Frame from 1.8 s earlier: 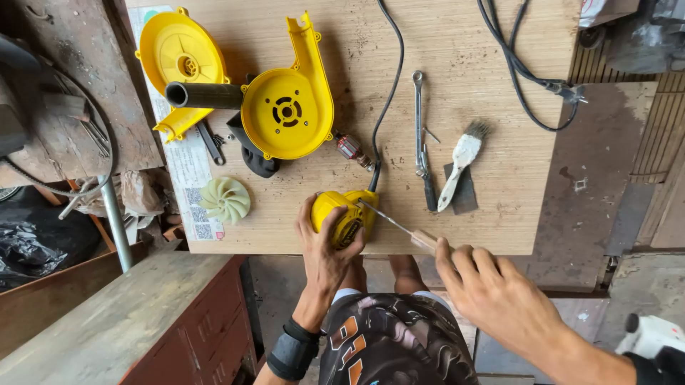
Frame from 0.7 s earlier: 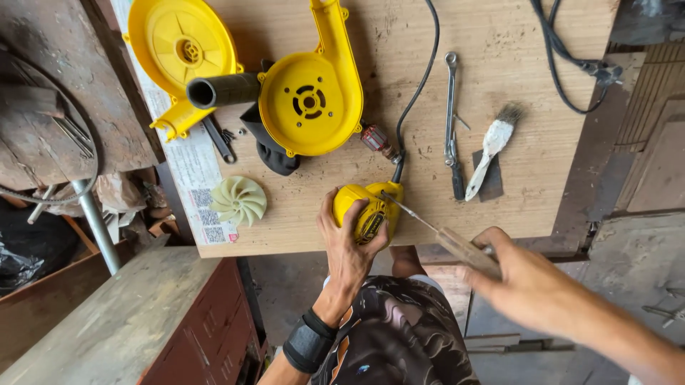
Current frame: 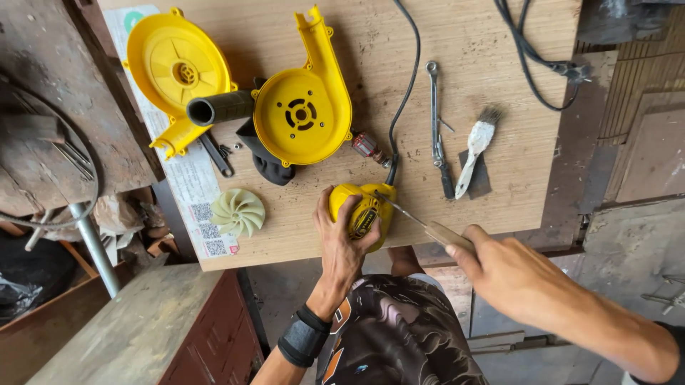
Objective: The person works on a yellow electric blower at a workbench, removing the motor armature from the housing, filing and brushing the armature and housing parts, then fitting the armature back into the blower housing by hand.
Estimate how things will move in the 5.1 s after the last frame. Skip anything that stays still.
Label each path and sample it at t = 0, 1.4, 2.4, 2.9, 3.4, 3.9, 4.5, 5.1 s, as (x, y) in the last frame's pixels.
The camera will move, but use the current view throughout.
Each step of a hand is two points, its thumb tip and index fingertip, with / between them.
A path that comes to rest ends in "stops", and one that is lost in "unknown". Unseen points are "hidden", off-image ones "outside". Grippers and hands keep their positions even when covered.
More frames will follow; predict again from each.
yellow blower motor housing with handle: (361, 212) (355, 204) (348, 203) (348, 203) (358, 186) (356, 194) (361, 199) (348, 217)
long wooden-handled screwdriver: (428, 227) (541, 208) (498, 72) (500, 82) (473, 84) stops
white paintbrush: (476, 149) (476, 149) (476, 149) (476, 149) (476, 149) (476, 149) (474, 134) (449, 158)
left hand: (377, 225)/(358, 196) (374, 227)/(391, 211) (318, 249)/(310, 233) (305, 199)/(288, 184) (336, 182)/(319, 161) (340, 183)/(323, 158) (337, 197)/(319, 168) (372, 235)/(347, 199)
right hand: (457, 248)/(472, 249) (552, 221)/(549, 199) (506, 128)/(525, 88) (498, 146)/(523, 108) (396, 238)/(410, 186) (374, 240)/(387, 194) (476, 178)/(458, 151) (438, 173)/(441, 160)

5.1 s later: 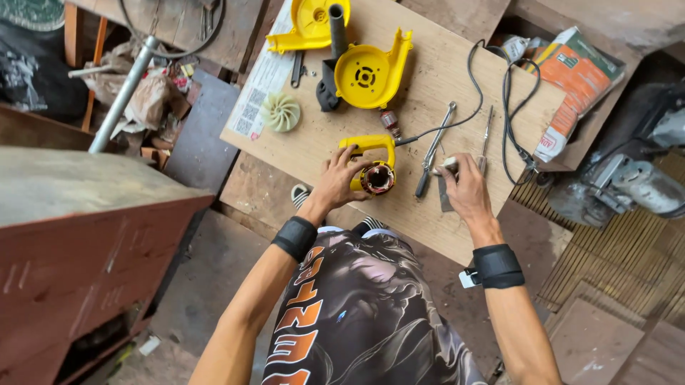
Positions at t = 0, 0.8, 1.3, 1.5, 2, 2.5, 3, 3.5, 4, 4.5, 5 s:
yellow blower motor housing with handle: (369, 165) (381, 158) (396, 156) (398, 153) (398, 149) (397, 148) (377, 156) (368, 159) (392, 182) (398, 188) (404, 191)
white paintbrush: (448, 166) (391, 171) (447, 162) (445, 146) (428, 141) (459, 138) (478, 158) (444, 162) stops
dark gray sandpaper piece: (446, 196) (446, 196) (446, 196) (446, 196) (446, 196) (446, 196) (446, 196) (439, 187) (452, 214) stops
left hand: (367, 201)/(372, 161) (394, 191)/(392, 158) (405, 182)/(403, 151) (405, 180)/(404, 148) (406, 177)/(406, 147) (404, 177)/(405, 147) (382, 191)/(383, 156) (373, 181)/(364, 152) (384, 201)/(377, 171) (385, 203)/(381, 177) (388, 208)/(388, 180)
right hand: (438, 171)/(444, 164) (398, 179)/(381, 165) (436, 167)/(439, 156) (430, 152)/(438, 141) (415, 156)/(429, 143) (445, 148)/(450, 136) (462, 151)/(485, 127) (440, 186)/(450, 187) (438, 216)/(449, 207) (439, 217)/(453, 208) (448, 216)/(455, 213)

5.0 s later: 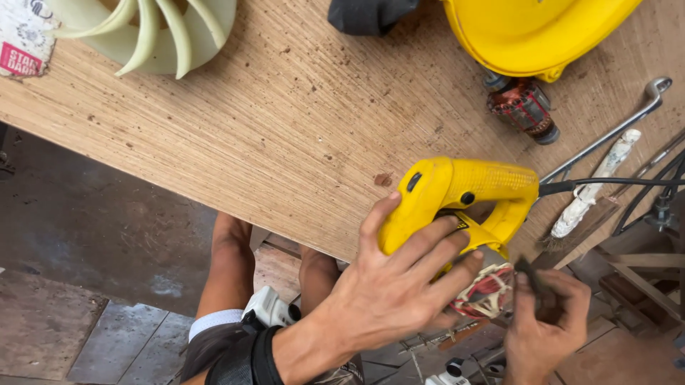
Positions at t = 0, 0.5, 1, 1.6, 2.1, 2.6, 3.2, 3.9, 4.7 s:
yellow blower motor housing with handle: (460, 225) (459, 222) (455, 220) (451, 204) (457, 210) (463, 214) (472, 218) (480, 216) (484, 210)
dark gray sandpaper piece: (535, 287) (559, 322) (533, 311) (602, 305) (556, 295) (532, 294) (535, 306) (522, 290) (526, 274)
left hand: (448, 311)/(475, 257) (445, 312)/(472, 256) (438, 310)/(469, 256) (458, 329)/(477, 228) (460, 322)/(477, 237) (464, 331)/(489, 241) (463, 318)/(488, 249) (470, 318)/(497, 244) (478, 308)/(499, 240)
right hand: (523, 279)/(537, 278) (560, 311)/(562, 299) (522, 329)/(521, 291) (597, 309)/(601, 303) (545, 298)/(545, 262) (558, 320)/(541, 282) (535, 339)/(524, 293) (502, 315)/(507, 286) (513, 296)/(512, 275)

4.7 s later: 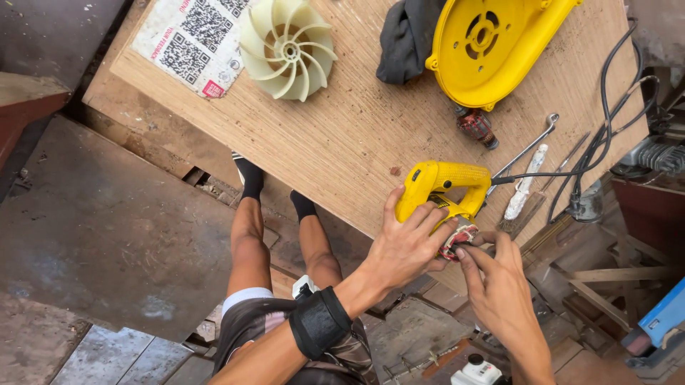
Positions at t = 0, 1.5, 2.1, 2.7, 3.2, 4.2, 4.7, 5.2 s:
yellow blower motor housing with handle: (445, 201) (438, 191) (436, 251) (474, 292) (474, 292) (420, 172) stops
dark gray sandpaper piece: (471, 249) (468, 247) (492, 294) (518, 308) (518, 304) (450, 244) (451, 234) (459, 245)
left hand: (440, 269)/(453, 220) (420, 241)/(439, 203) (441, 259)/(457, 223) (504, 313)/(517, 313) (488, 333)/(538, 296) (412, 234)/(459, 199) (418, 236)/(464, 199) (416, 238)/(464, 202)
right hand: (461, 257)/(462, 247) (452, 257)/(470, 245) (490, 312)/(524, 293) (508, 313)/(506, 291) (494, 308)/(501, 282) (437, 254)/(448, 234) (440, 248)/(456, 228) (445, 248)/(456, 238)

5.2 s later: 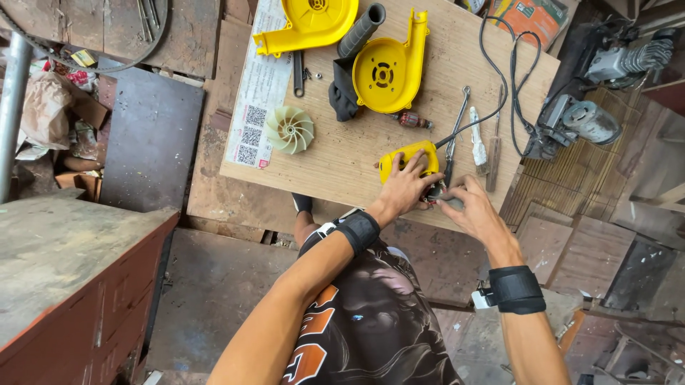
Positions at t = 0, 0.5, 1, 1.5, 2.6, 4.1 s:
yellow blower motor housing with handle: (411, 168) (406, 176) (431, 209) (431, 209) (418, 179) (418, 173)
dark gray sandpaper piece: (449, 200) (463, 204) (475, 225) (480, 213) (454, 205) (451, 189)
left hand: (426, 211)/(443, 173) (440, 209)/(452, 172) (455, 222)/(452, 214) (470, 209)/(475, 203) (429, 223)/(450, 183) (430, 214)/(450, 178)
right hand: (441, 206)/(446, 197) (457, 211)/(471, 205) (473, 235)/(485, 226) (494, 228)/(498, 213) (462, 214)/(459, 202) (452, 197)/(452, 182)

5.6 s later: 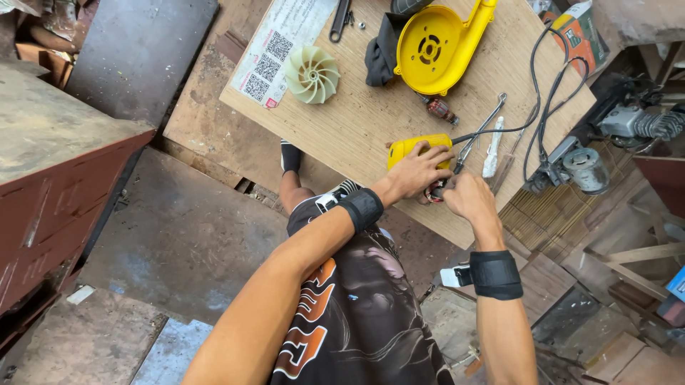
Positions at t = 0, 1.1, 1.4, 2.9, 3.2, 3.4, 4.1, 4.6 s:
yellow blower motor housing with handle: (422, 160) (421, 160) (423, 160) (418, 161) (419, 160) (417, 162) (407, 165) (397, 174)
dark gray sandpaper piece: (441, 190) (441, 190) (444, 190) (463, 191) (446, 192) (435, 194) (435, 194) (416, 205)
left hand: (419, 204)/(452, 175) (422, 200)/(452, 175) (422, 205)/(453, 174) (419, 205)/(450, 178) (419, 203)/(451, 177) (416, 206)/(449, 178) (411, 210)/(437, 176) (396, 214)/(426, 183)
right hand: (449, 194)/(451, 187) (442, 203)/(445, 189) (445, 204)/(444, 191) (469, 197)/(471, 191) (451, 195)/(457, 191) (441, 192)/(455, 192) (438, 194)/(438, 192) (412, 205)/(410, 199)

